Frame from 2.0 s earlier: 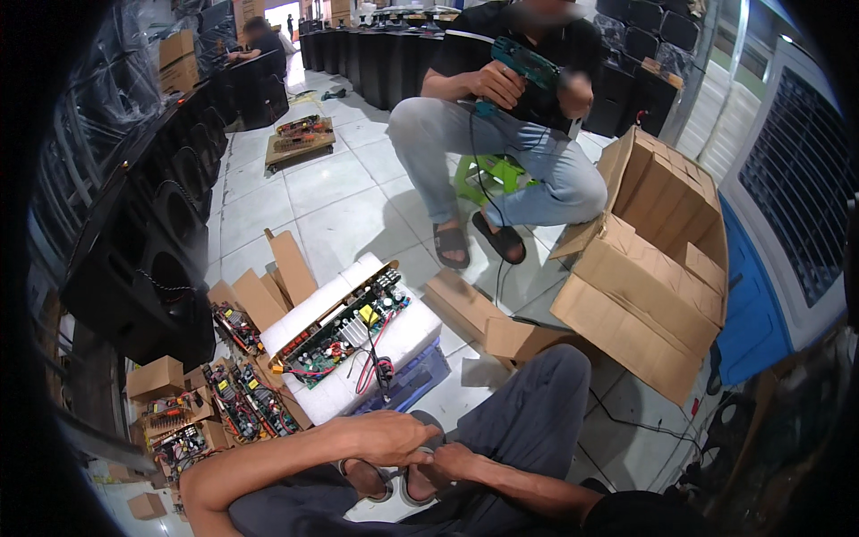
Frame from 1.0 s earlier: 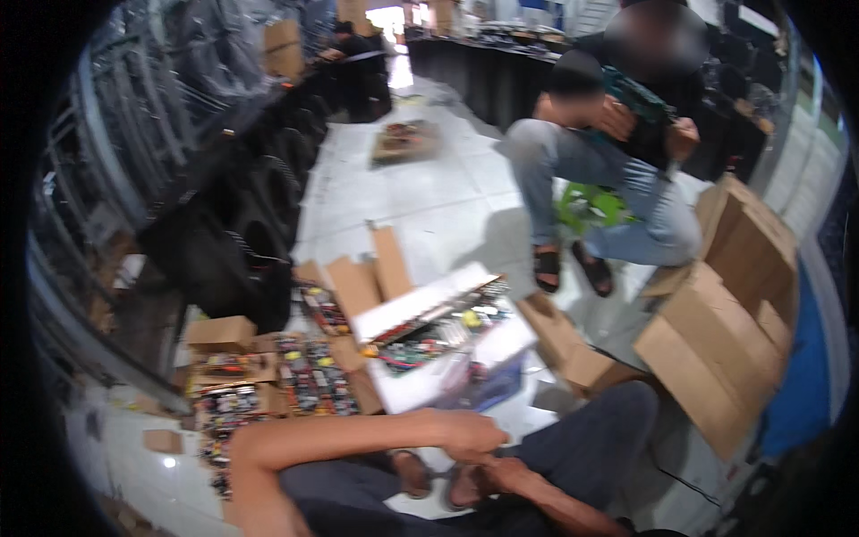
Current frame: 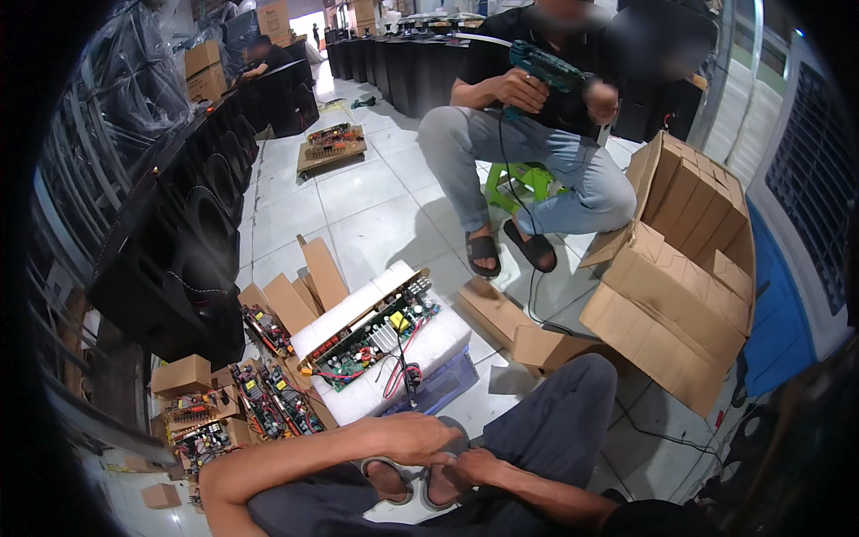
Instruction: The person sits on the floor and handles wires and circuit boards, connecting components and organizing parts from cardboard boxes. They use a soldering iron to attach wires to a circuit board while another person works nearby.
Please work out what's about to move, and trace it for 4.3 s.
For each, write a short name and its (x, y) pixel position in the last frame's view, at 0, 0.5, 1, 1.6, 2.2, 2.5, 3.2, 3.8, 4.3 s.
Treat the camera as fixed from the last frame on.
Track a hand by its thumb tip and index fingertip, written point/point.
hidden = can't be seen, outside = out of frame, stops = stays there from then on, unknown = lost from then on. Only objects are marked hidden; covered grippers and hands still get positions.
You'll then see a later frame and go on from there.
left hand: (450, 466)/(455, 436) (451, 466)/(454, 435) (450, 464)/(455, 434) (442, 466)/(445, 436) (437, 464)/(443, 435) (442, 460)/(448, 432) (437, 466)/(441, 437) (461, 473)/(467, 444) (467, 473)/(476, 445)
right hand: (452, 472)/(457, 473) (455, 477)/(460, 474) (454, 475)/(460, 473) outside unknown

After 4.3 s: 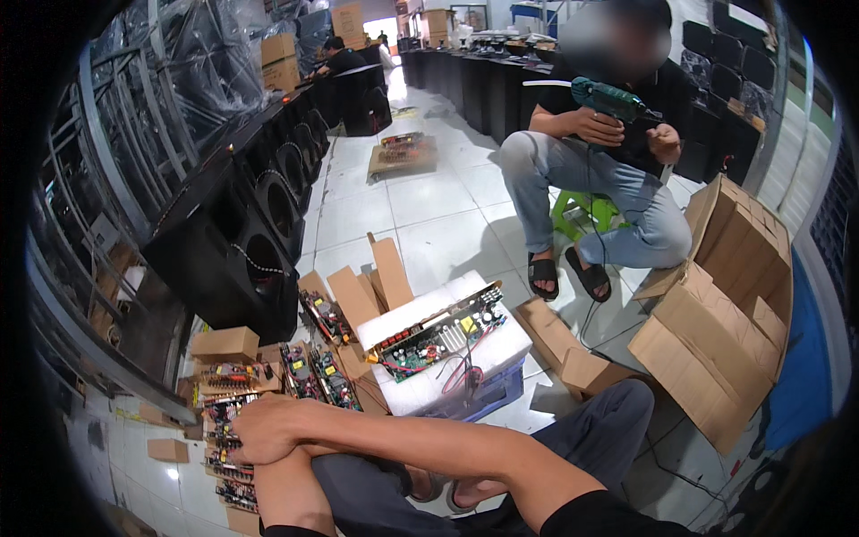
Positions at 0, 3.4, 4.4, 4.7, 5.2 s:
left hand: (501, 475)/(513, 451) (166, 230)/(367, 6) (476, 309)/(471, 298) (473, 307)/(464, 305) (476, 303)/(464, 305)
right hand: (241, 460)/(256, 441) (622, 509)/(608, 475) (485, 305)/(482, 292) (484, 299)/(480, 292) (484, 298)/(481, 294)

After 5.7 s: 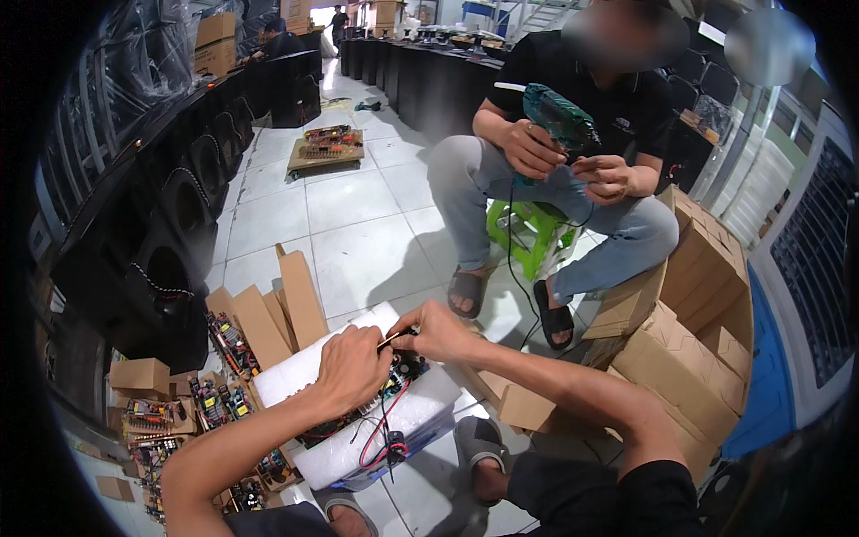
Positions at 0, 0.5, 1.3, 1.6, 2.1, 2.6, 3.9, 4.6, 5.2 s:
left hand: (387, 351)/(374, 351) (385, 354)/(372, 349) (390, 353)/(377, 350) (390, 354)/(375, 350) (390, 354)/(375, 349) (389, 354)/(374, 349) (388, 352)/(375, 347) (391, 373)/(380, 370) (374, 366)/(364, 365)

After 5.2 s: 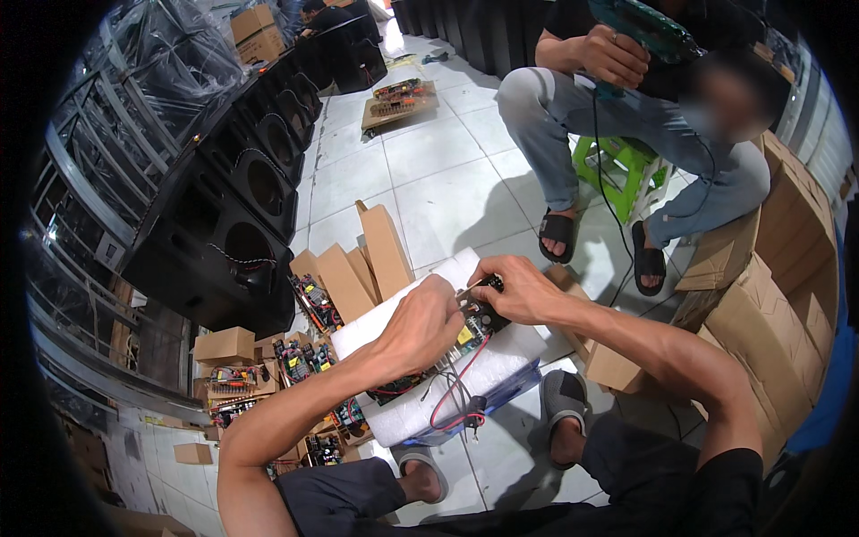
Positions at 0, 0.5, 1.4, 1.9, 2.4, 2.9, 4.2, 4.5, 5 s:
left hand: (455, 317)/(445, 317) (455, 316)/(447, 319) (456, 320)/(447, 321) (460, 320)/(451, 318) (458, 325)/(448, 322) (460, 328)/(448, 324) (470, 301)/(460, 301) stops
right hand: (475, 291)/(475, 286) (479, 304)/(478, 286) (480, 299)/(479, 288) (476, 291)/(477, 285) (476, 295)/(476, 287) (479, 294)/(482, 288) (485, 294)/(483, 288) (483, 290)/(479, 283) (482, 328)/(497, 335)

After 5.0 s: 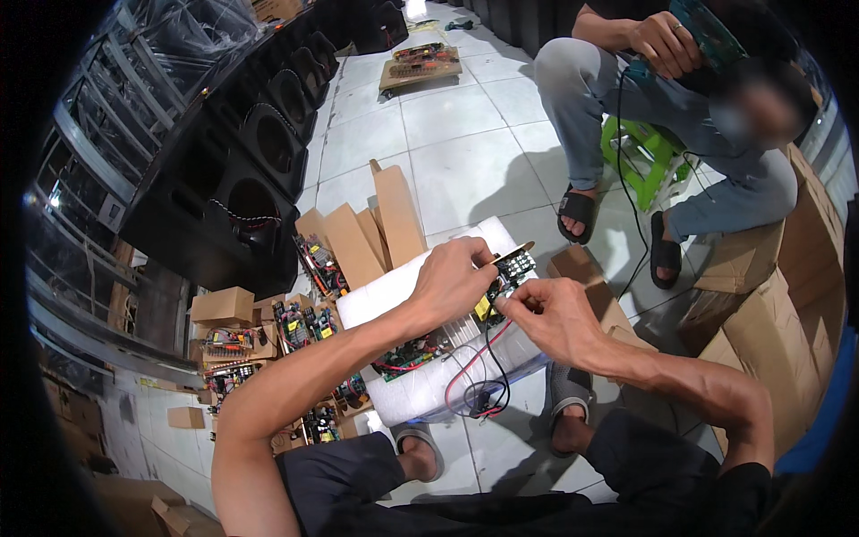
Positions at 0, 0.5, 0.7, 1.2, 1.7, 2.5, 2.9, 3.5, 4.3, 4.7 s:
black wire with white connector: (494, 357) (501, 350) (480, 354) (463, 366) stops
left hand: (488, 272)/(485, 272) (491, 274)/(486, 272) (473, 279)/(469, 270) (472, 292)/(454, 302) (472, 292)/(443, 309) stops
right hand: (502, 305)/(516, 313) (494, 294)/(503, 308) (475, 303)/(485, 326) (474, 367)/(476, 364) (529, 321)/(531, 306) stops

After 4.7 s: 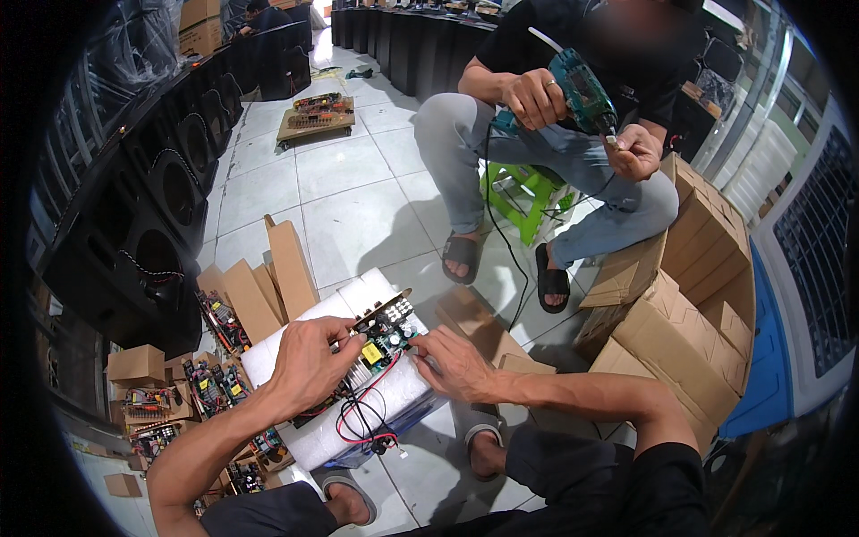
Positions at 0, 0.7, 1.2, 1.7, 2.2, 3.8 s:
left hand: (358, 340)/(339, 355) (357, 341)/(338, 356) (358, 342)/(338, 358) (366, 337)/(354, 344) (358, 343)/(340, 354) (360, 350)/(343, 361)

